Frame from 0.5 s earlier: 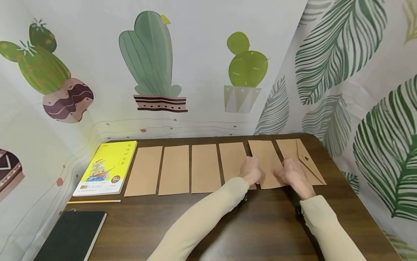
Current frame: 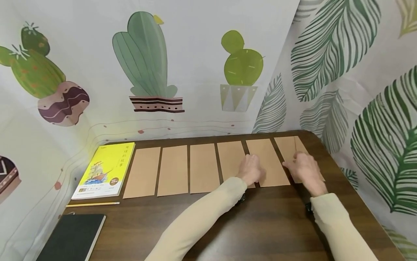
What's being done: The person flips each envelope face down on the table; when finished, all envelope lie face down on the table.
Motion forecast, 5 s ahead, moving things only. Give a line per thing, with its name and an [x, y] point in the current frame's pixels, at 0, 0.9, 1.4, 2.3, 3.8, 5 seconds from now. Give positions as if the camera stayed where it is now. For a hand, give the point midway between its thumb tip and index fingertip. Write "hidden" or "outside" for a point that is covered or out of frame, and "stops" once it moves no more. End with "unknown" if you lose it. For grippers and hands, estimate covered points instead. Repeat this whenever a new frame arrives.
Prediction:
brown paper envelope: [298, 158] [301, 158] [311, 153] [304, 153] [296, 146] [301, 159]
left hand: [260, 173] [277, 173] [298, 163] [298, 160] [311, 156] [295, 171]
right hand: [291, 163] [320, 167] [331, 170] [325, 165] [309, 161] [316, 168]

